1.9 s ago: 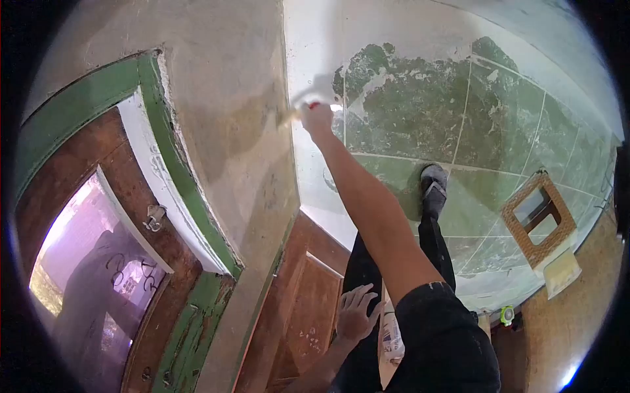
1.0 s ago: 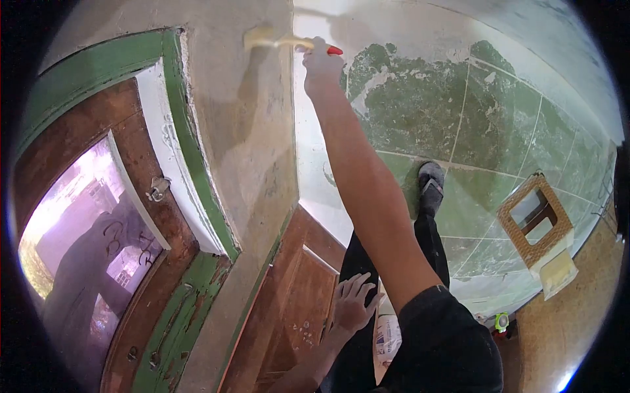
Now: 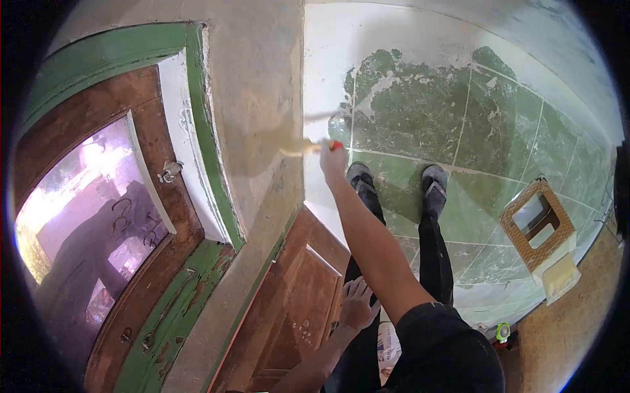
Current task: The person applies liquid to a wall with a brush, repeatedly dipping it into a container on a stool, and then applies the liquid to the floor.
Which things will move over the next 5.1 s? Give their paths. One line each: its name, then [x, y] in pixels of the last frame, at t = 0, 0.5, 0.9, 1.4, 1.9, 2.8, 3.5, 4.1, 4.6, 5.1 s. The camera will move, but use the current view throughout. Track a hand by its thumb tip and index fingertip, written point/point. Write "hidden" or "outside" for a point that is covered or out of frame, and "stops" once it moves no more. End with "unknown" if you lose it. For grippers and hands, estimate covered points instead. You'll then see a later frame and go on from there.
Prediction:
wooden paintbrush with red-tipped handle: [308, 149] [281, 91] [294, 109] [295, 112] [396, 240] [564, 328] [569, 299] [559, 315] stops
left hand: [381, 298]/[375, 284] [386, 298]/[379, 286] [384, 301]/[378, 287] [380, 300]/[376, 286] [377, 300]/[369, 293] [521, 329]/[526, 320] [546, 323]/[558, 306] [546, 316]/[556, 304] [541, 314]/[555, 304] [539, 315]/[554, 303]
right hand: [321, 138]/[320, 147] [304, 82]/[297, 87] [321, 108]/[312, 113] [321, 121]/[313, 120] [413, 250]/[408, 245] [562, 340]/[561, 334] [569, 302]/[568, 299] [555, 322]/[557, 318] stops

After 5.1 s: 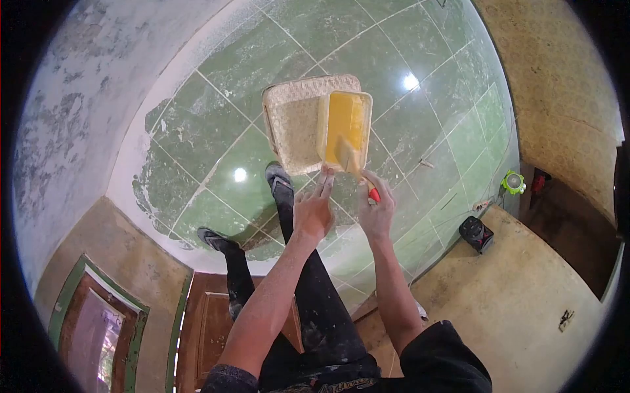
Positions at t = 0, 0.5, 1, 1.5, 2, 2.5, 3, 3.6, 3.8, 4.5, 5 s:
wooden paintbrush with red-tipped handle: [356, 169] [361, 170] [359, 173] [347, 179] [159, 264] [129, 277] [125, 258] [124, 251] [124, 252] [128, 243] [144, 245]
left hand: [322, 207]/[328, 171] [322, 206]/[328, 171] [321, 209]/[326, 172] [290, 211]/[274, 182] [186, 303]/[178, 298] [194, 308]/[189, 301] [200, 304]/[199, 301] [195, 302]/[194, 299] [196, 305]/[194, 300] [192, 302]/[190, 298] [193, 302]/[189, 297]
right hand: [366, 183]/[367, 173] [367, 183]/[369, 172] [372, 188]/[371, 178] [371, 204]/[366, 190] [165, 262]/[166, 260] [131, 271]/[132, 273] [126, 252]/[128, 254] [126, 245]/[127, 246] [126, 246]/[128, 248] [127, 240]/[129, 240] [142, 236]/[147, 240]

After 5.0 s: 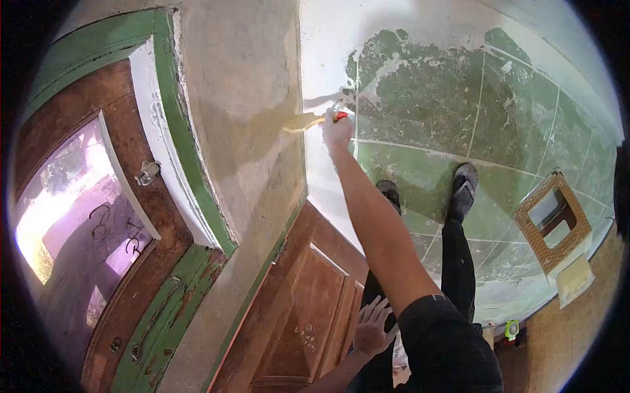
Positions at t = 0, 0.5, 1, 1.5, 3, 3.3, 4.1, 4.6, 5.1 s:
wooden paintbrush with red-tipped handle: [310, 122] [317, 97] [312, 72] [305, 79] [305, 113] [303, 112] [309, 109] [272, 101] [283, 104]
right hand: [327, 108]/[325, 121] [332, 90]/[328, 98] [327, 81]/[323, 89] [312, 81]/[313, 76] [312, 120]/[310, 112] [313, 116]/[313, 107] [325, 103]/[320, 108] [307, 94]/[291, 100] [293, 125]/[293, 110]

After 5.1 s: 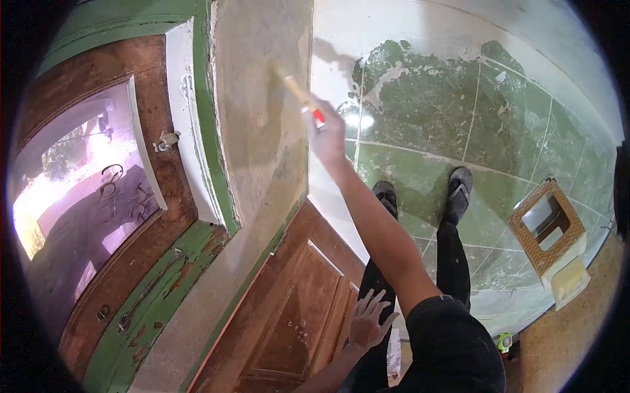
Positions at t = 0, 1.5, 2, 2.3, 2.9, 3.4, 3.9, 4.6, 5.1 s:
wooden paintbrush with red-tipped handle: [298, 93] [284, 107] [284, 125] [292, 170] [288, 143] [277, 81] [280, 67] [290, 106] [301, 82]
right hand: [305, 112]/[306, 99] [305, 125]/[304, 114] [304, 131]/[298, 124] [310, 178]/[305, 170] [311, 136]/[305, 143] [302, 81]/[293, 88] [310, 68]/[300, 83] [316, 95]/[307, 104] [327, 81]/[321, 90]

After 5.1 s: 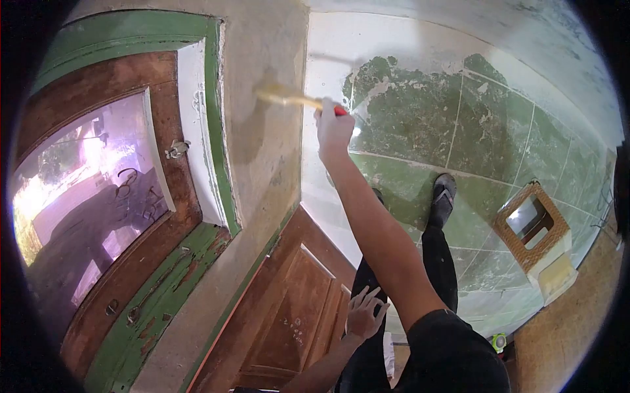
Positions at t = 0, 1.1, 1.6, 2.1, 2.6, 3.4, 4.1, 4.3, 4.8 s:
wooden paintbrush with red-tipped handle: [298, 100] [317, 97] [315, 161] [297, 149] [282, 152] [407, 392] hidden hidden outside
left hand: [387, 305]/[381, 301] [389, 303]/[382, 301] [384, 305]/[378, 292] [381, 305]/[377, 297] [378, 308]/[374, 296] [380, 343]/[375, 331] outside outside outside
right hand: [321, 99]/[315, 107] [339, 96]/[331, 100] [324, 157]/[323, 164] [315, 153]/[311, 159] [301, 153]/[297, 162] outside unknown

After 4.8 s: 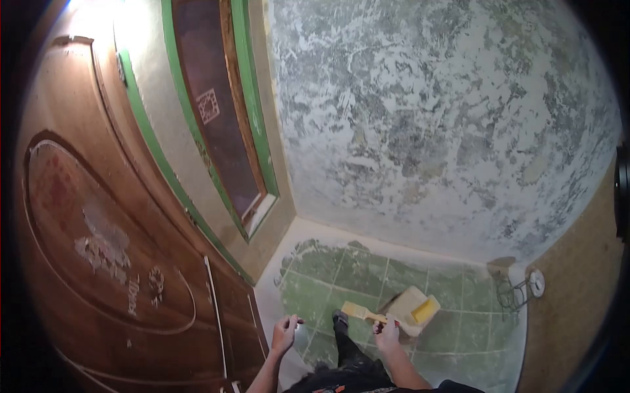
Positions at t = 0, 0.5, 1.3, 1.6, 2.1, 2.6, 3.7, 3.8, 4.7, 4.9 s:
wooden paintbrush with red-tipped handle: [368, 314] [381, 341] [474, 310] [470, 298] [452, 303] [432, 305] [432, 310] stops
left hand: [295, 318]/[300, 324] [321, 358]/[324, 360] [416, 344]/[416, 345] [412, 333]/[415, 328] [391, 334]/[387, 335] [408, 312]/[409, 318] [410, 307]/[413, 316] stops
right hand: [388, 314]/[381, 318] [405, 341]/[393, 345] [485, 307]/[480, 311] [481, 298]/[476, 301] [460, 303]/[456, 306] [434, 305]/[435, 306] [434, 316]/[435, 313] stops

